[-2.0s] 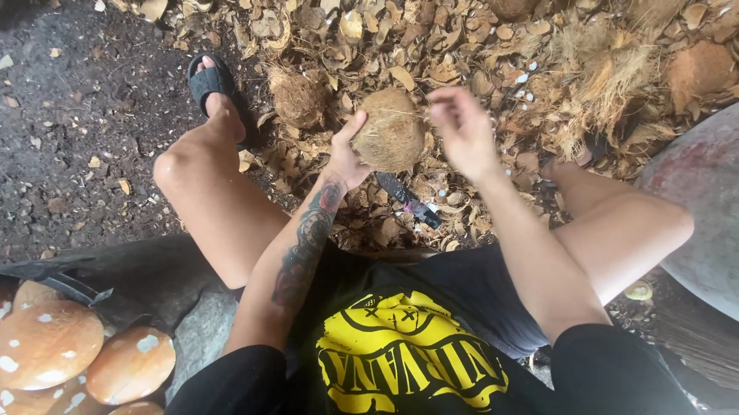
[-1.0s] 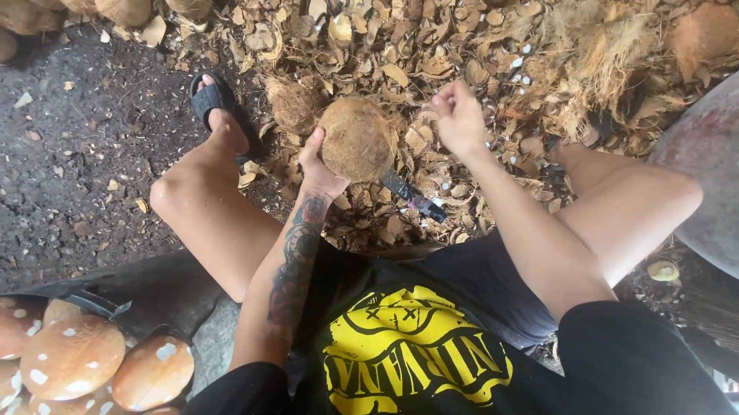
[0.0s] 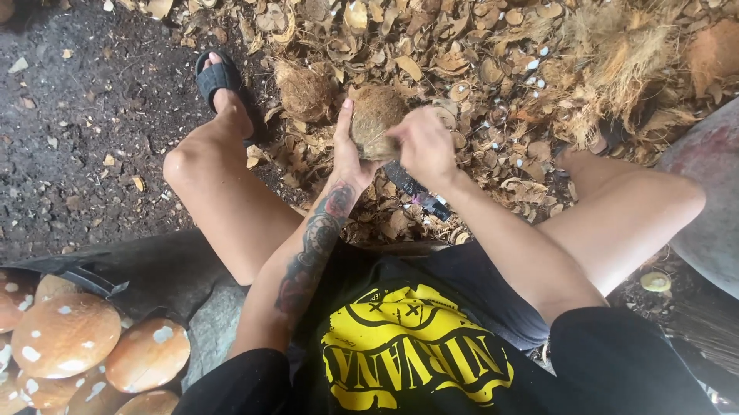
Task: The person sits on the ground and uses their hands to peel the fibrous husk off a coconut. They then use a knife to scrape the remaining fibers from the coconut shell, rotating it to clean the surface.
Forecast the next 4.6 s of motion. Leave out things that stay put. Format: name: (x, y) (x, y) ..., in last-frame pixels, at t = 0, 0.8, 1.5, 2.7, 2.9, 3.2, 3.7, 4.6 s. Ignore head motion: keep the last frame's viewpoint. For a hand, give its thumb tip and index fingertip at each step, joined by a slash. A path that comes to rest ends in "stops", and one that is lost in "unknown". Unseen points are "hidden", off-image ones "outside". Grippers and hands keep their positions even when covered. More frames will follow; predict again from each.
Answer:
round brown coconut: (378, 121) (380, 124) (353, 127) (339, 155) (336, 160) (333, 159) (332, 159) (337, 143)
curved knife with black handle: (415, 190) (415, 190) (407, 176) (359, 206) (395, 248) (369, 216) (381, 216) (338, 213)
left hand: (348, 94)/(367, 109) (357, 106)/(364, 110) (319, 110)/(344, 104) (307, 138)/(328, 132) (301, 141)/(326, 134) (299, 140)/(323, 127) (304, 140)/(324, 126) (299, 133)/(312, 121)
right hand: (401, 125)/(402, 129) (502, 92)/(490, 77) (404, 198)/(416, 178) (401, 221)/(388, 243) (405, 261)/(395, 248) (400, 217)/(400, 246) (405, 210)/(403, 241) (374, 205)/(370, 244)

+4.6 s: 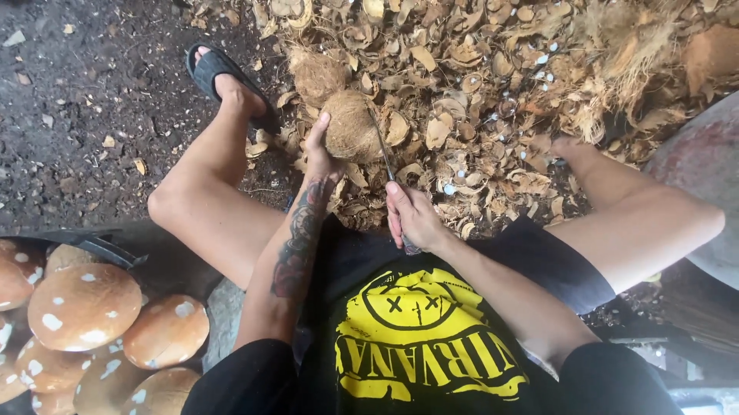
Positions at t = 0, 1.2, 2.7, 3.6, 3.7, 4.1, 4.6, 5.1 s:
round brown coconut: (352, 126) (358, 141) (351, 141) (349, 141) (354, 140) (352, 146) (335, 128) (347, 141)
curved knife with black handle: (389, 169) (453, 225) (397, 184) (401, 180) (409, 180) (399, 181) (415, 191) (424, 163)
left hand: (317, 113)/(327, 103) (329, 119)/(356, 118) (324, 121)/(345, 114) (307, 111)/(342, 104) (322, 114)/(354, 113) (335, 120)/(352, 119) (307, 117)/(321, 109) (316, 112)/(347, 108)
right hand: (400, 179)/(394, 219) (427, 270)/(417, 256) (402, 183)/(405, 218) (403, 179)/(411, 212) (407, 184)/(410, 216) (399, 191)/(408, 216) (416, 268)/(407, 237) (422, 172)/(418, 196)

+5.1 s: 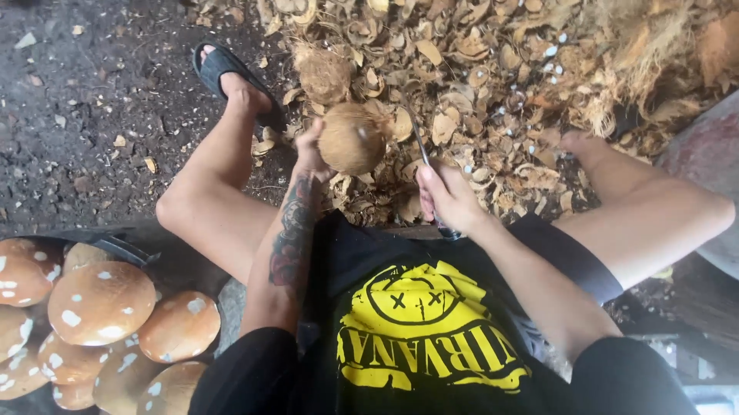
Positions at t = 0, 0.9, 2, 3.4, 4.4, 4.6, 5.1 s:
curved knife with black handle: (425, 161) (393, 172) (428, 158) (439, 144) (479, 163) (407, 164) (396, 176)
left hand: (319, 111)/(350, 105) (339, 118)/(354, 116) (324, 118)/(349, 111) (327, 115)/(351, 112) (317, 113)/(348, 110) (318, 111)/(347, 108) (346, 124)/(354, 114)
right hand: (425, 169)/(422, 193) (394, 193)/(403, 198) (425, 168)/(421, 193) (433, 188)/(422, 202) (455, 223)/(430, 215) (407, 180)/(409, 212) (393, 190)/(405, 219)

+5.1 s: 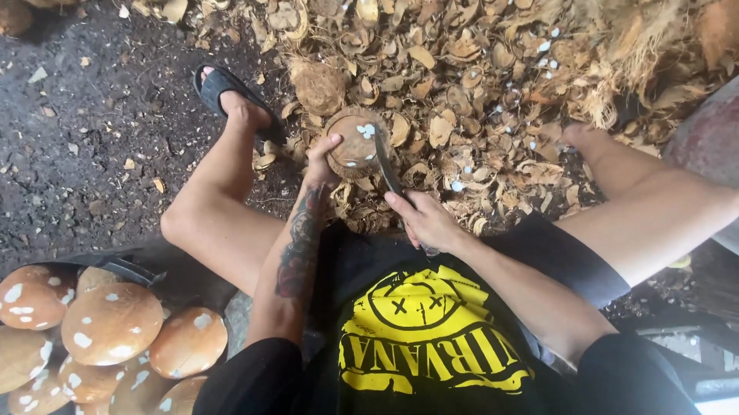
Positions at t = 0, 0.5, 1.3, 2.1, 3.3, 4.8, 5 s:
round brown coconut: (354, 142) (353, 138) (351, 140) (354, 130) (348, 127) (358, 139) (356, 139)
curved knife with black handle: (393, 182) (433, 180) (467, 193) (424, 183) (409, 189) (437, 151) (459, 181)
left hand: (343, 133)/(352, 122) (340, 138)/(338, 103) (348, 128)/(341, 110) (347, 126)/(332, 96) (314, 111)/(340, 98) (344, 122)/(347, 111) (333, 115)/(345, 110)
right hand: (390, 196)/(404, 224) (436, 223)/(422, 245) (426, 241)/(421, 228) (421, 178)/(418, 214) (401, 175)/(403, 204) (437, 178)/(424, 194) (419, 217)/(419, 211)

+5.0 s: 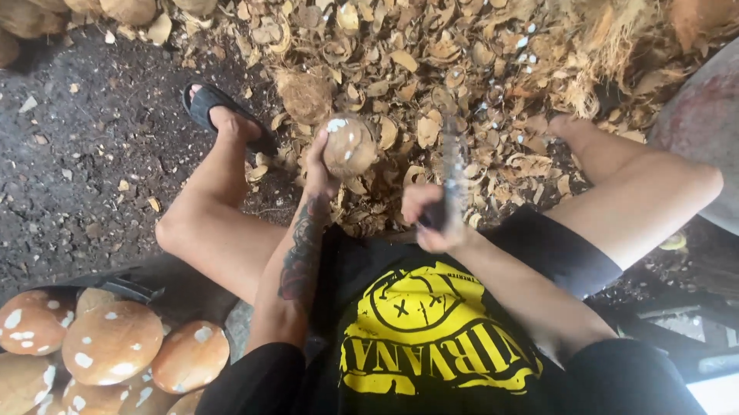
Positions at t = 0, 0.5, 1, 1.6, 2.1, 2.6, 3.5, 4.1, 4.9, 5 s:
round brown coconut: (346, 145) (344, 148) (339, 145) (349, 156) (345, 144) (348, 151) (350, 146) (346, 144) (347, 149) (357, 161)
curved knife with black handle: (449, 179) (426, 129) (420, 183) (402, 179) (435, 151) (398, 180) (406, 183) (402, 180) (405, 162) (421, 171)
left hand: (322, 123)/(334, 118) (307, 131)/(341, 128) (302, 129)/(332, 120) (332, 131)/(340, 119) (302, 124)/(338, 109) (320, 129)/(342, 127) (339, 136)/(342, 106) (316, 124)/(342, 117) (322, 122)/(350, 119) (328, 126)/(352, 125)
right hand: (413, 218)/(413, 212) (432, 168)/(419, 198) (422, 182)/(415, 208) (405, 193)/(422, 231) (457, 137)/(427, 179) (402, 191)/(414, 212) (408, 187)/(420, 227) (397, 184)/(406, 208) (407, 180)/(415, 221) (418, 192)/(418, 219)

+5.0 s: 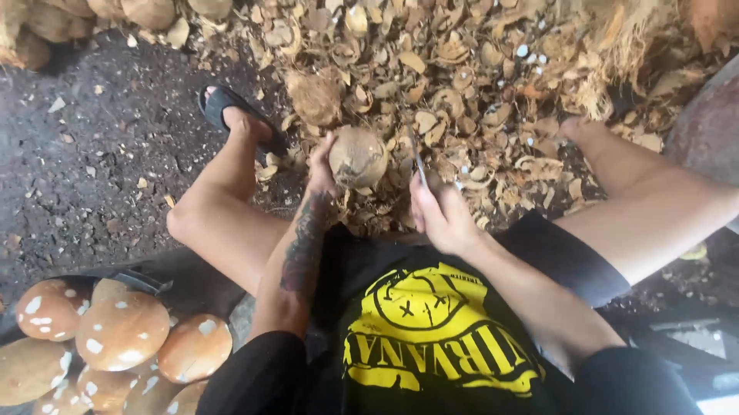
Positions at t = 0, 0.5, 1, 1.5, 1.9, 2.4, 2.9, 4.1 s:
round brown coconut: (358, 158) (347, 137) (352, 139) (350, 136) (342, 139) (342, 124) (335, 122) (355, 140)
curved knife with black handle: (419, 168) (404, 169) (395, 171) (403, 156) (475, 124) (415, 131) (417, 171) (406, 173)
left hand: (329, 123)/(354, 123) (297, 120)/(344, 108) (334, 128)/(343, 118) (323, 121)/(344, 116) (320, 123)/(338, 121) (305, 114)/(331, 101) (305, 118)/(314, 98) (324, 115)/(348, 111)
right hand: (416, 189)/(416, 216) (409, 179)/(413, 210) (396, 184)/(402, 203) (418, 142)/(398, 185) (459, 195)/(426, 195) (416, 143)/(413, 191) (420, 172)/(423, 202) (399, 181)/(409, 205)

